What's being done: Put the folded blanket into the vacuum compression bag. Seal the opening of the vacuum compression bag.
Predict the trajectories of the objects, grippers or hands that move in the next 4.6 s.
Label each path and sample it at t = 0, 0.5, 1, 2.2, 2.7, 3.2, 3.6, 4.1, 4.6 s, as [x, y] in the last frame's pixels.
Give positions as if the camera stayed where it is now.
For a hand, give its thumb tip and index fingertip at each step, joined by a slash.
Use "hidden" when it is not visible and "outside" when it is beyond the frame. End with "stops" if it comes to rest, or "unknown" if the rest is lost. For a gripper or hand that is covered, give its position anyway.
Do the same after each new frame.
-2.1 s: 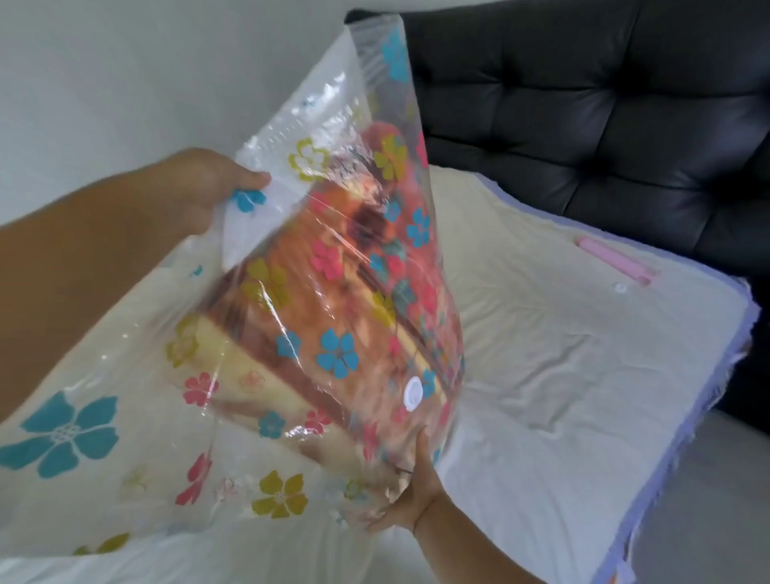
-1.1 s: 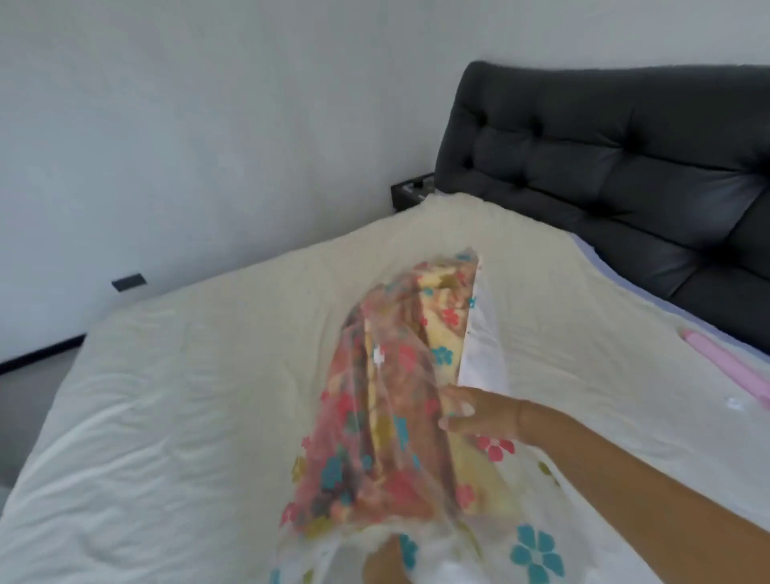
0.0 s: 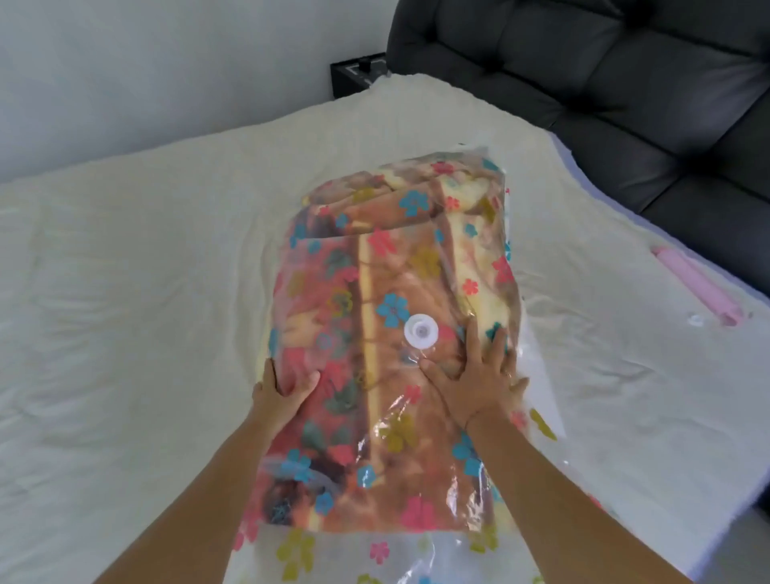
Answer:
clear floral vacuum bag with folded blanket: [395, 367] [446, 342] [497, 292] [539, 299] [608, 313] [622, 314] [622, 314] [619, 309] [605, 308]
small white slider clip: hidden hidden hidden outside outside outside outside outside [757, 462]
left hand: [317, 371]/[281, 366] [406, 348]/[359, 339] [464, 312]/[392, 308] [769, 440]/outside outside outside outside outside [762, 451]/[761, 460]
right hand: [421, 359]/[472, 316] [497, 326]/[552, 291] [560, 297]/[588, 267] outside outside outside outside outside outside

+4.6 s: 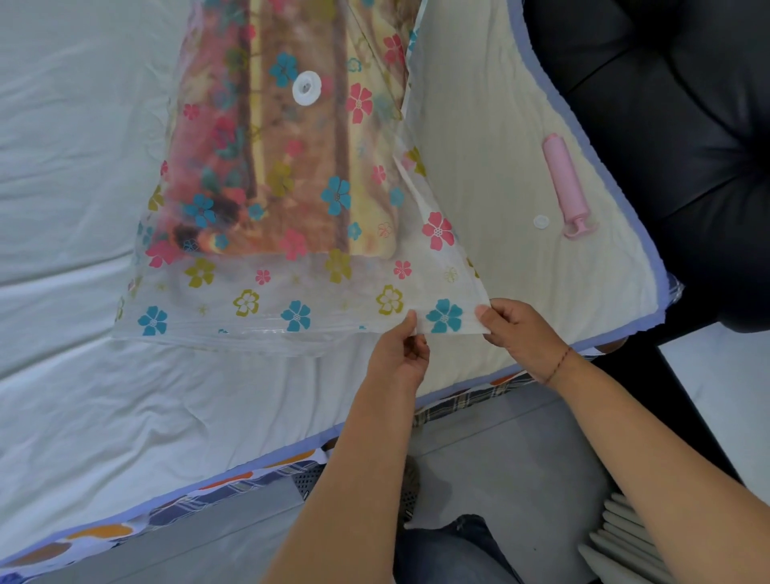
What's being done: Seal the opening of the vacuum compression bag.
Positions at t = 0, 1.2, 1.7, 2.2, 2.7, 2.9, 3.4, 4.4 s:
clear floral vacuum bag with folded blanket: [289, 132] [285, 137] [277, 135] [274, 137] [275, 136] [272, 138] [268, 139] [282, 140]
small white slider clip: [415, 320] [378, 319] [374, 312] [373, 309] [324, 316] [319, 319] [322, 318] [290, 324]
left hand: [424, 313]/[421, 320] [387, 307]/[383, 320] [345, 307]/[346, 310] [387, 308]/[387, 317] [336, 312]/[335, 321] [317, 305]/[321, 311] [317, 307]/[322, 316] [299, 318]/[294, 325]
right hand: [477, 306]/[471, 327] [446, 306]/[456, 331] [383, 298]/[373, 330] [389, 294]/[385, 315] [397, 296]/[403, 318] [391, 295]/[392, 320] [338, 309]/[332, 326] [356, 306]/[364, 325]

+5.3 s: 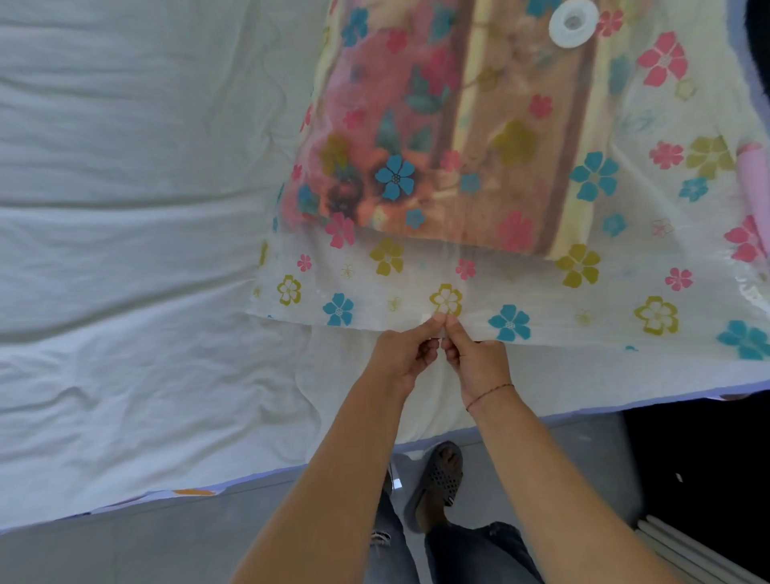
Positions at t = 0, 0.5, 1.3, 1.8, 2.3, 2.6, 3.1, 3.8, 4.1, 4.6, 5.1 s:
clear floral vacuum bag with folded blanket: [496, 102] [498, 104] [487, 109] [493, 112] [494, 116] [481, 122] [464, 122] [466, 127] stops
small white slider clip: [438, 324] [382, 321] [357, 332] [340, 335] [319, 341] [315, 342] [315, 345] hidden hidden hidden hidden
left hand: [444, 318]/[443, 327] [390, 314]/[383, 318] [356, 320]/[364, 329] [345, 326]/[341, 330] [319, 331]/[324, 332] [309, 334]/[311, 334] [309, 336]/[306, 364] [332, 336]/[335, 360] [331, 336]/[338, 367] [325, 329]/[343, 348] [320, 328]/[337, 339]
right hand: [447, 315]/[445, 333] [460, 314]/[459, 336] [371, 321]/[372, 322] [391, 327]/[395, 331] [404, 328]/[410, 332] [343, 337]/[342, 341] [332, 337]/[329, 349] [333, 336]/[330, 344] [341, 335]/[335, 354] [328, 331]/[326, 341] [338, 328]/[339, 332]

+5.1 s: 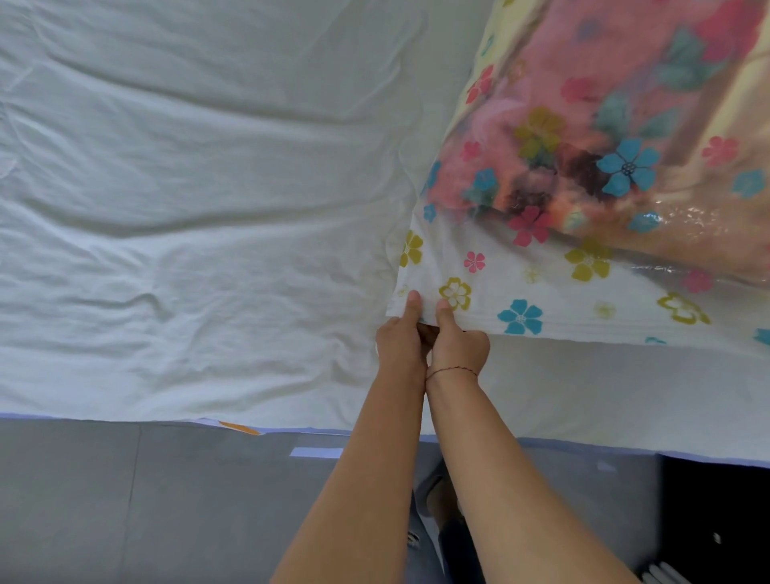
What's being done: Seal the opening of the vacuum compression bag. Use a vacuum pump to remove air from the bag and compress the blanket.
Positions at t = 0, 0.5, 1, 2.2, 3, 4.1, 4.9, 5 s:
clear floral vacuum bag with folded blanket: [707, 94] [694, 93] [686, 96] [686, 94] outside outside [756, 71] [756, 71]
left hand: [420, 295]/[431, 312] [409, 300]/[410, 332] [406, 299]/[413, 326] [400, 288]/[409, 311] [420, 291]/[419, 307] outside outside outside
right hand: [440, 300]/[441, 305] [416, 308]/[408, 311] [416, 306]/[411, 317] [406, 295]/[403, 303] outside outside outside outside

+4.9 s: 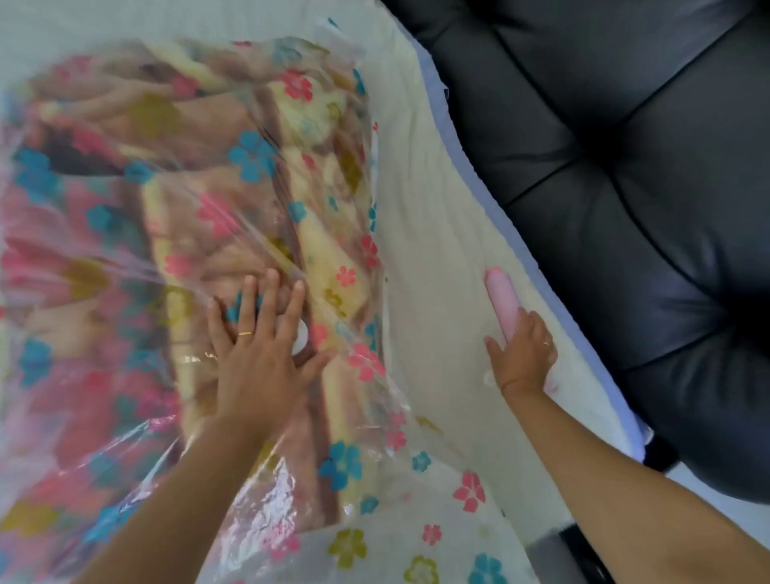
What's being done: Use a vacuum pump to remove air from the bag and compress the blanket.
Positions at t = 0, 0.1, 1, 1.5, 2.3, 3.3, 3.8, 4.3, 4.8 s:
pink hand pump: [510, 318] [513, 318] [337, 393] [286, 365] [293, 315] [241, 323] [238, 352] [227, 335] [236, 330]
left hand: [333, 346]/[297, 283] [336, 346]/[300, 285] [272, 354]/[267, 325] [286, 352]/[279, 318] [288, 358]/[292, 307] [279, 357]/[264, 301] [286, 370]/[270, 309] [282, 367]/[274, 319] [290, 351]/[276, 286]
right hand: [490, 340]/[521, 317] [501, 349]/[531, 329] [375, 439]/[383, 389] [313, 386]/[328, 341] [280, 325]/[272, 287] [189, 308]/[263, 312] [192, 317]/[253, 317] [163, 297]/[227, 278] [209, 245]/[201, 207]

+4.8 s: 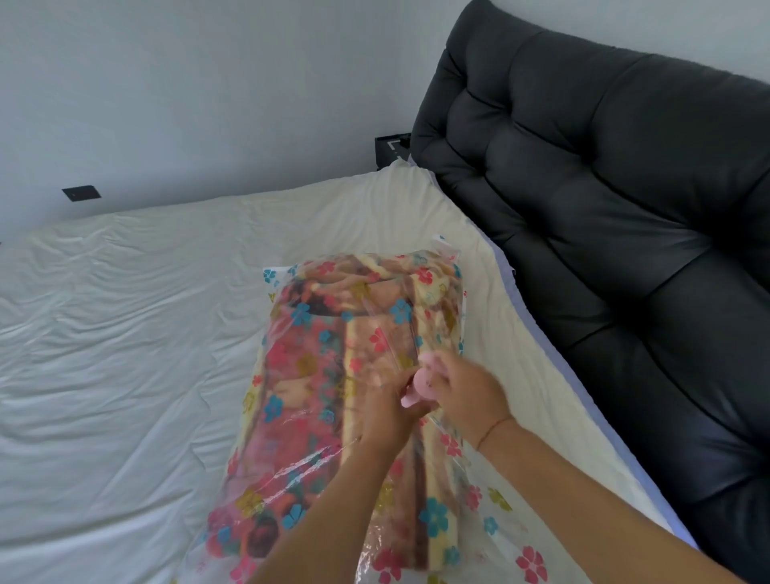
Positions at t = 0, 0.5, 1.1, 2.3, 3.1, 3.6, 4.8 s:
pink hand pump: [421, 385] [413, 382] [415, 381] [413, 377] [404, 376] [409, 390] [409, 380]
left hand: [433, 405]/[431, 373] [427, 400]/[421, 367] [426, 402]/[421, 368] [423, 399]/[416, 365] [414, 395]/[410, 366] [420, 402]/[414, 373] [420, 398]/[410, 367]
right hand: [433, 350]/[425, 339] [438, 319]/[431, 304] [433, 332]/[423, 328] [446, 307]/[440, 298] [418, 311]/[415, 308] [404, 355]/[411, 358] [417, 309]/[432, 321]

